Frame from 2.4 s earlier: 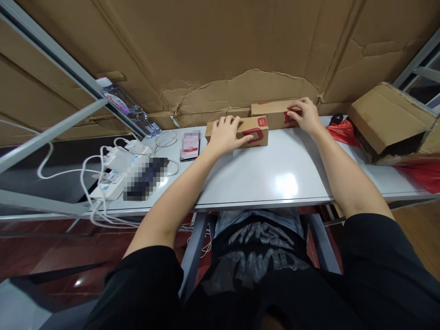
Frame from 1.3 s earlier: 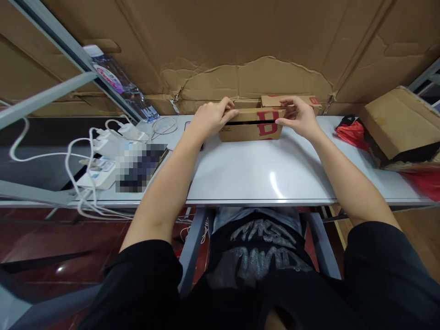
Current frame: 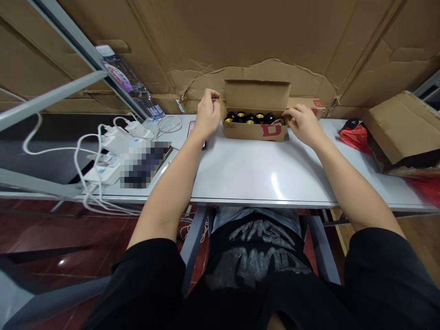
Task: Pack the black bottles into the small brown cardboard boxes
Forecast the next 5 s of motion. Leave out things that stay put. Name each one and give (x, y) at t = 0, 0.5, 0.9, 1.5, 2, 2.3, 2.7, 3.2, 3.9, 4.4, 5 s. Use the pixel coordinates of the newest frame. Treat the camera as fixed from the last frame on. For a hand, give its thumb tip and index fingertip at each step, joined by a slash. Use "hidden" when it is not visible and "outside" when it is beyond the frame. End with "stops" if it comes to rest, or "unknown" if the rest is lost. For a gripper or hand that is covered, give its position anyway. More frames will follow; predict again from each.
left hand: (222, 102)/(225, 94) (226, 114)/(228, 115) (227, 121)/(226, 119) (229, 121)/(237, 118) (231, 120)/(240, 119) (231, 117)/(239, 119) (232, 118)/(239, 119) (233, 120)/(240, 121) (236, 120)/(241, 122) (234, 118)/(242, 119) (234, 115)/(241, 116)
right hand: (292, 119)/(280, 117) (289, 120)/(275, 116) (274, 118)/(266, 121) (248, 123)/(253, 117) (256, 122)/(254, 126) (257, 120)/(255, 124) (259, 119)/(257, 125) (261, 123)/(257, 126) (263, 120)/(254, 117) (267, 120)/(257, 115) (265, 115)/(258, 109)

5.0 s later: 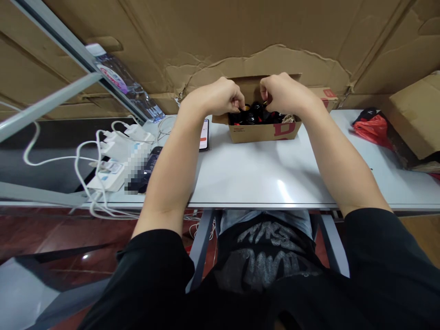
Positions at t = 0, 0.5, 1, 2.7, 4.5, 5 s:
black bottle with red mark: (245, 116) (242, 110) (239, 99) (252, 150) (245, 137) (252, 145)
black bottle with red mark: (260, 111) (267, 107) hidden (284, 104) (266, 123) (282, 156)
left hand: (237, 111)/(244, 112) (242, 102)/(243, 103) (236, 95)/(233, 94) (253, 131)/(253, 141) (254, 139)/(253, 128) (258, 146)/(256, 143)
right hand: (271, 109)/(263, 103) (266, 98)/(273, 94) unknown

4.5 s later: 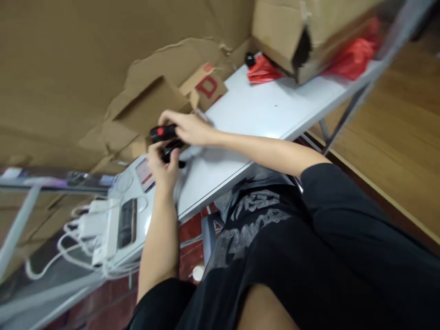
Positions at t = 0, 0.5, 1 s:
black bottle with red mark: (169, 152) (184, 152) (185, 154)
black bottle with red mark: (164, 133) (203, 146) (197, 140)
left hand: (176, 149)/(172, 140) (186, 151)/(189, 148) (188, 152)/(187, 147)
right hand: (171, 135)/(158, 130) (206, 146)/(195, 145) (200, 153)/(186, 139)

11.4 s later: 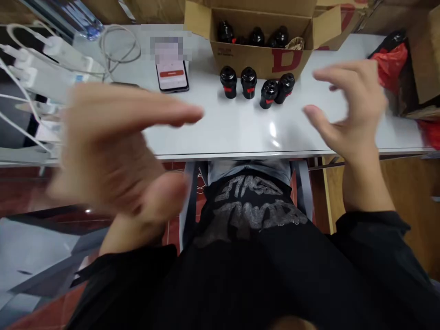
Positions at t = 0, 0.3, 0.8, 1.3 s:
black bottle with red mark: (269, 93) (268, 78) stops
black bottle with red mark: (228, 82) (233, 78) (236, 75) (238, 74)
black bottle with red mark: (285, 87) (279, 77) (283, 77) (283, 77)
left hand: (206, 143)/(218, 89) (268, 104)/(265, 68) (259, 94)/(252, 67) (249, 78)/(245, 48)
right hand: (286, 151)/(291, 137) (255, 95)/(265, 71) (261, 63)/(278, 35) (258, 49)/(254, 42)

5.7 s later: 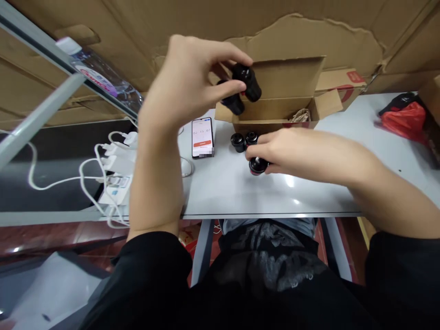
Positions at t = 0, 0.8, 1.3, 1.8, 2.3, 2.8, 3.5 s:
pair of black bottles: (241, 90) (251, 165) (247, 163) (247, 160) (250, 160) (250, 156) (246, 157)
black bottle with red mark: (258, 164) (273, 164) (269, 162) stops
black bottle with red mark: hidden (297, 141) (297, 141) (297, 141) (297, 141) (297, 141) (308, 111)
left hand: (254, 98)/(255, 73) (250, 169)/(263, 157) (257, 182)/(261, 139) (257, 180)/(262, 134) (264, 180)/(263, 132) (266, 169)/(264, 132) (232, 127)/(232, 120)
right hand: (269, 159)/(259, 165) (276, 165)/(263, 154) (276, 167)/(269, 141) (276, 165)/(269, 123) (280, 159)/(276, 118) (301, 149)/(290, 140) (299, 113)/(310, 107)

